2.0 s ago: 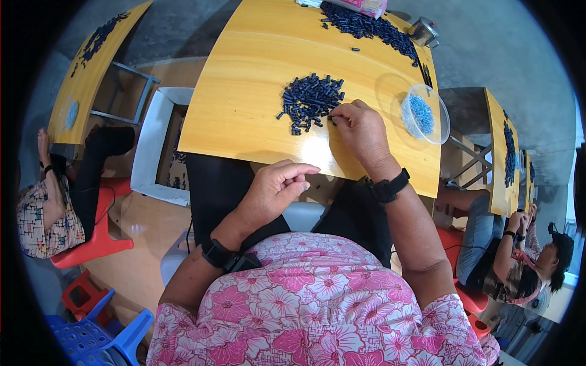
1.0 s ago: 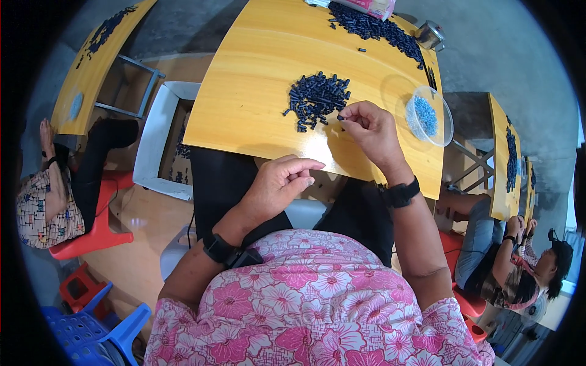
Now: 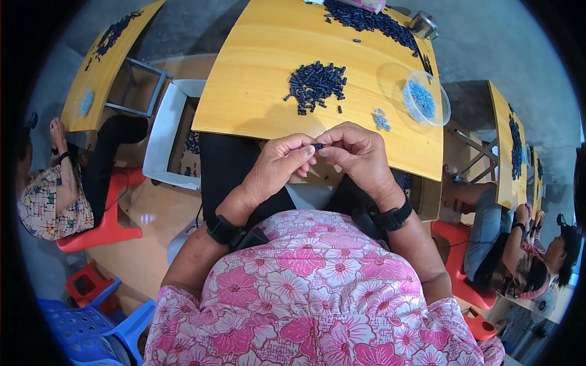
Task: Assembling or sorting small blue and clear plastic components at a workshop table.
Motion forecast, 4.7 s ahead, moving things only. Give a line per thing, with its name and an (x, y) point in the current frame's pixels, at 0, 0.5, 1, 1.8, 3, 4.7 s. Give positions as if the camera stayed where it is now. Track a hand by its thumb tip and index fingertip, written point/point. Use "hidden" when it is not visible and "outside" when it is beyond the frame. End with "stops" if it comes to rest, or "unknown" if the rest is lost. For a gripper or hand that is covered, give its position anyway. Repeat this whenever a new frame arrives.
small dark blue plastic cap: (318, 146) (315, 150) (318, 152) (316, 151) (316, 150) (329, 154)
tiny light blue plastic insert: hidden hidden hidden (372, 134) (380, 151) (343, 152)
left hand: (310, 148)/(317, 153) (312, 156)/(317, 155) (313, 157)/(316, 155) (312, 157)/(316, 154) (311, 156)/(315, 153) (322, 161)/(326, 158)
right hand: (322, 151)/(319, 143) (320, 155)/(320, 147) (380, 141)/(381, 138) (380, 143)/(378, 140) (384, 154)/(381, 144) (353, 151)/(350, 136)

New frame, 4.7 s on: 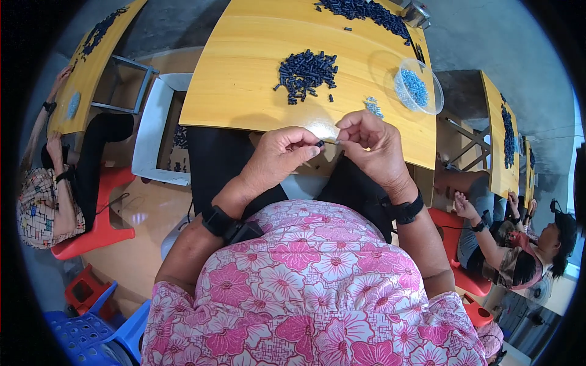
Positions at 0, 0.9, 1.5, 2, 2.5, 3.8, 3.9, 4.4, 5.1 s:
small dark blue plastic cap: (320, 144) (317, 144) (313, 143) (314, 142) (314, 142) (313, 139) (314, 140) (312, 142) (307, 132)
tiny light blue plastic insert: (335, 142) (323, 143) hidden hidden (318, 141) (317, 138) (318, 139) hidden hidden
left hand: (314, 151)/(317, 148) (309, 150)/(311, 146) (308, 150)/(308, 144) (308, 147)/(307, 143) (304, 148)/(306, 143) (303, 144)/(305, 138) (303, 145)/(306, 139) (304, 145)/(306, 140) (302, 138)/(306, 138)
right hand: (345, 140)/(342, 126) (329, 143)/(321, 128) (318, 149)/(315, 137) (323, 142)/(313, 130) (325, 142)/(318, 122) (327, 141)/(316, 126) (327, 141)/(317, 125) (324, 142)/(312, 128) (321, 141)/(314, 128)

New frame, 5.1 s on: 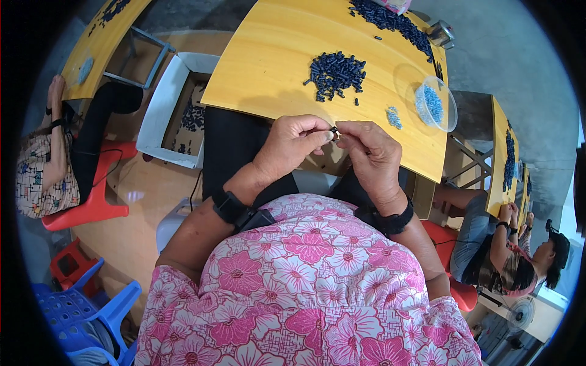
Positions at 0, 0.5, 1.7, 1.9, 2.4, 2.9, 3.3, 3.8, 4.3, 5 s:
small dark blue plastic cap: (333, 130) (323, 131) (334, 122) (337, 119) (341, 125) (332, 117) (335, 117) (336, 126) stops
dark blue plastic tube: (356, 102) (356, 102) (351, 112) (350, 114) (345, 126) stops
left hand: (328, 136)/(331, 136) (322, 138)/(324, 141) (330, 128)/(332, 126) (333, 125)/(335, 124) (338, 130)/(338, 131) (330, 123)/(334, 123) (332, 122)/(335, 124) (332, 131)/(334, 130) stops
right hand: (346, 141)/(342, 127) (330, 145)/(326, 130) (355, 116)/(355, 115) (355, 119)/(356, 116) (349, 129)/(348, 124) (334, 131)/(335, 124) (342, 128)/(341, 120) (347, 126)/(343, 120) stops

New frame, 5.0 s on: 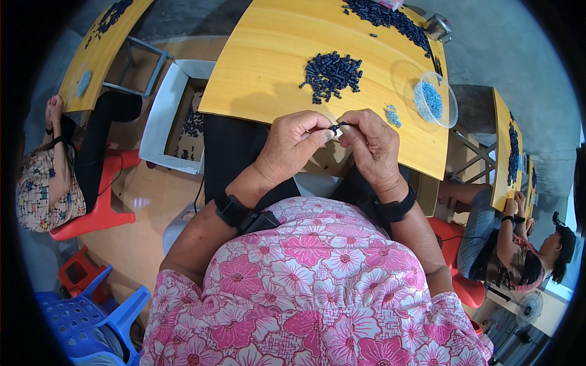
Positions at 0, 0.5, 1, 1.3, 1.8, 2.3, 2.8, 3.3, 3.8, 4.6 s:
small dark blue plastic cap: (333, 128) (333, 130) (334, 126) (335, 127) (333, 127) (331, 128) (329, 123) (333, 127) (334, 126) (339, 139)
left hand: (328, 134)/(330, 133) (328, 135)/(331, 134) (329, 131)/(333, 132) (331, 132)/(335, 133) (328, 132)/(330, 135) (329, 132)/(333, 136) (325, 128)/(327, 126) (327, 135)/(332, 125) (331, 132)/(336, 119) (352, 153)/(346, 125)
right hand: (346, 129)/(343, 123) (341, 130)/(339, 126) (347, 123)/(337, 119) (346, 119)/(336, 124) (343, 121)/(336, 119) (337, 126)/(332, 122) (351, 115)/(331, 125) (345, 118)/(330, 137) (343, 123)/(329, 129) (338, 146)/(338, 128)

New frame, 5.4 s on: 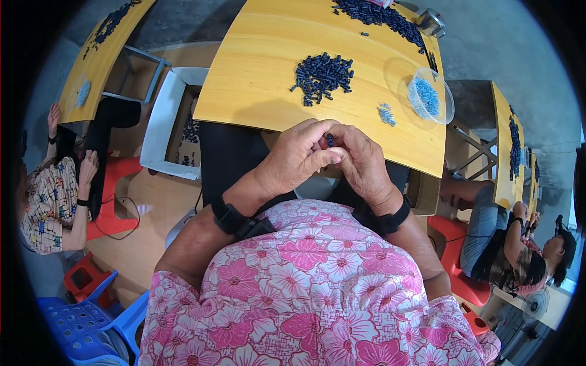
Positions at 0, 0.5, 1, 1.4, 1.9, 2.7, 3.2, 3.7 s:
left hand: (343, 157)/(339, 127) (339, 156)/(344, 122) (310, 145)/(322, 125) (308, 145)/(319, 132) (306, 139)/(315, 129) (311, 140)/(320, 131) stops
right hand: (328, 151)/(329, 132) (340, 150)/(342, 133) (452, 178)/(454, 175) (451, 174)/(449, 172) (366, 127)/(367, 124) (351, 89)/(349, 85) stops

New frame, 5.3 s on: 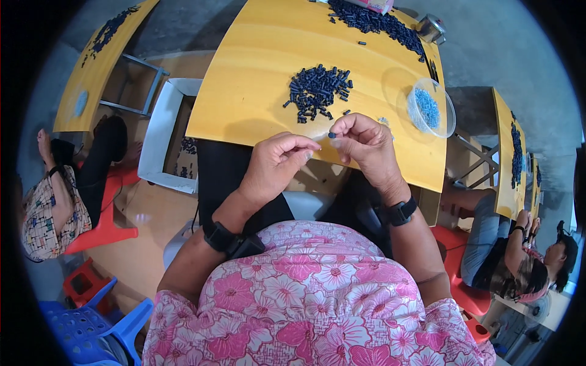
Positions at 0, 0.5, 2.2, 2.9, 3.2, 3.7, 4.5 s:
small dark blue plastic cap: (332, 135) (321, 161) (323, 167) stops
left hand: (308, 153)/(315, 149) (317, 163)/(320, 161) (317, 172)/(319, 169) stops
right hand: (335, 140)/(334, 135) (329, 164)/(327, 158) (391, 149)/(392, 145) (394, 147)/(393, 142) (393, 148)/(392, 143) (380, 150)/(384, 145) (376, 147)/(380, 151)

